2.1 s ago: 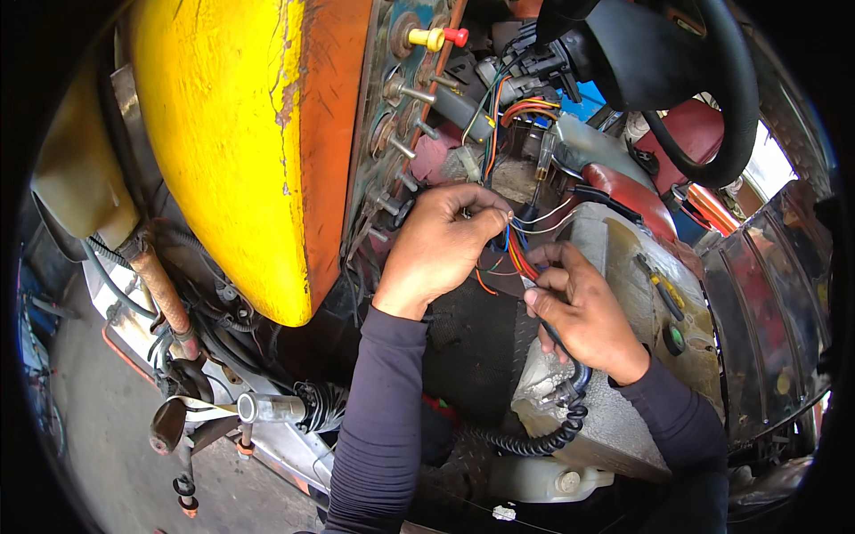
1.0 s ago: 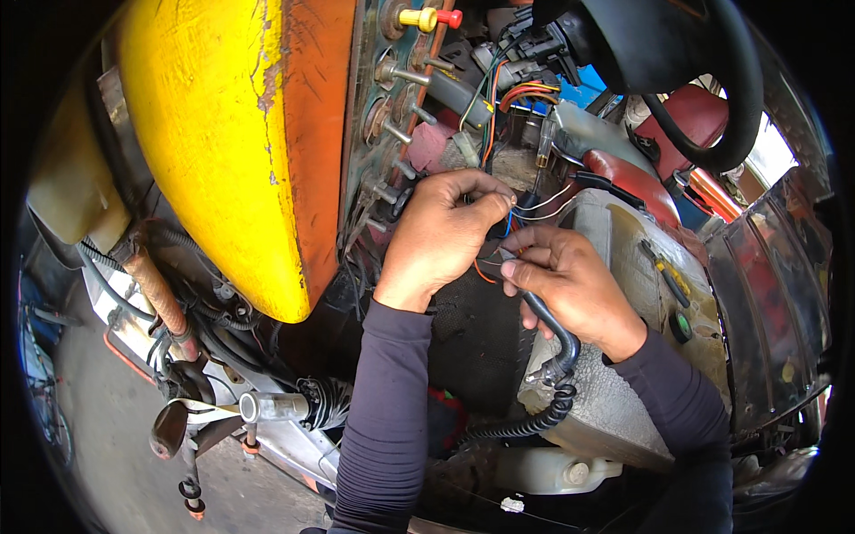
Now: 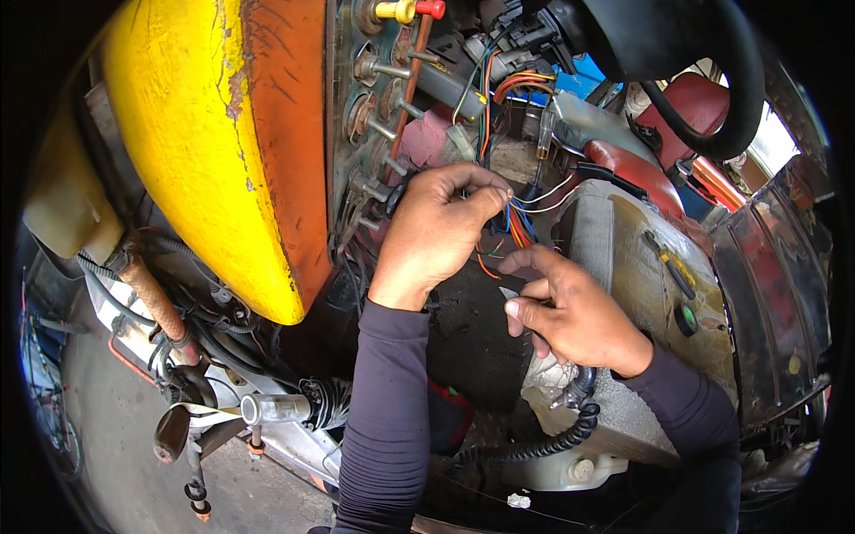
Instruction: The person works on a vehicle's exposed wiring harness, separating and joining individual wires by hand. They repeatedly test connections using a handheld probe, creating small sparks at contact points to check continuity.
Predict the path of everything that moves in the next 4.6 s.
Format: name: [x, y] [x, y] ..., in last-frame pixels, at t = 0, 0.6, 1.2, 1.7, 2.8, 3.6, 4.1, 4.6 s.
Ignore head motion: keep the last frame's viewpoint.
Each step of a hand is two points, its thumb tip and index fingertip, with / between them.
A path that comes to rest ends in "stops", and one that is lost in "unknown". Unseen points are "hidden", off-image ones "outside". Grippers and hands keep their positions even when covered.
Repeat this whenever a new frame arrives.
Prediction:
test light probe with coiled cord: [552, 340] [554, 331] [567, 313] [550, 309] [553, 311] [623, 24] [686, 100] [560, 326]
right hand: [511, 307]/[507, 279] [519, 292]/[514, 267] [532, 272]/[527, 257] [510, 263]/[507, 249] [519, 262]/[510, 249] outside [670, 1]/[629, 5] [537, 279]/[535, 258]

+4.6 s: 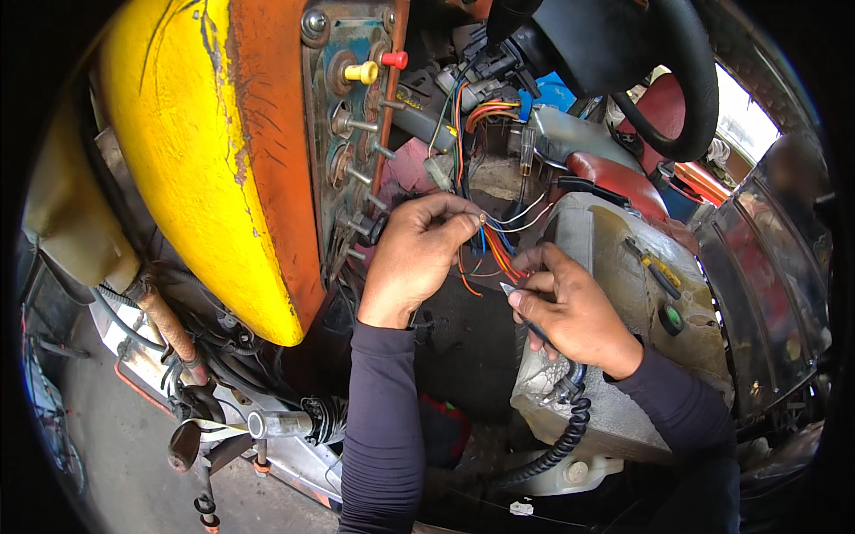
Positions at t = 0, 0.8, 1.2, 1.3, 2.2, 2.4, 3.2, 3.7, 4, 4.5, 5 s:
test light probe with coiled cord: [542, 335] [542, 347] [537, 339] [536, 339] [529, 315] [527, 315] [537, 342] [536, 341] [563, 298] [612, 57] [602, 47]
black steering column switch lever: [510, 13] [510, 13] [510, 13] [510, 13] [510, 13] [510, 13] [510, 13] [510, 13] [510, 13] outside outside
right hand: [517, 293]/[515, 273] [506, 310]/[500, 282] [494, 309]/[486, 300] [494, 309]/[488, 301] [490, 275]/[484, 272] [490, 276]/[482, 270] [495, 315]/[492, 294] [495, 315]/[485, 301] [526, 259]/[510, 233] outside outside

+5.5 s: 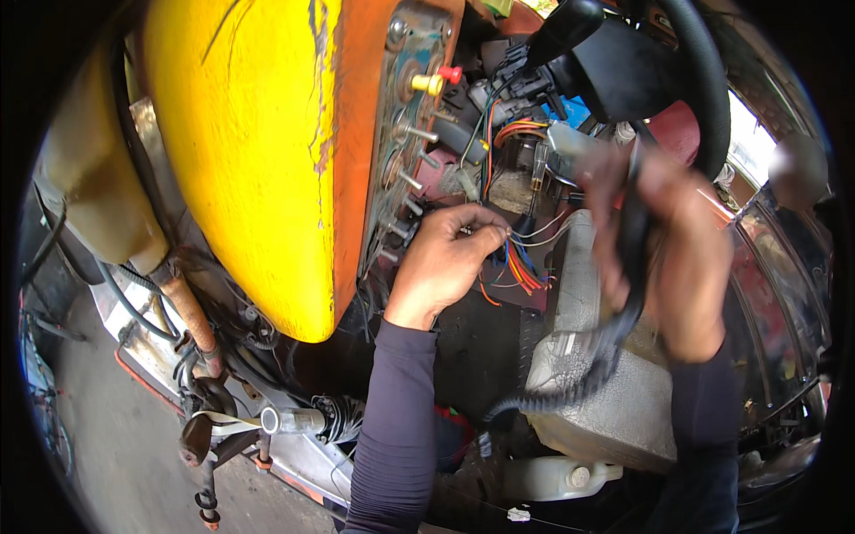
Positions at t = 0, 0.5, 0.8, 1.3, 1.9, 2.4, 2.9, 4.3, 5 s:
test light probe with coiled cord: [633, 240] [536, 370] [538, 368] [539, 368] [536, 362] [534, 363] [543, 368] [561, 343] [559, 347]
right hand: [640, 165]/[579, 185] [510, 331]/[512, 311] [509, 326]/[510, 303] [509, 326]/[506, 304] [512, 321]/[509, 299] [508, 322]/[506, 303] [522, 323]/[525, 302] [534, 299]/[533, 280] [532, 303]/[529, 289]

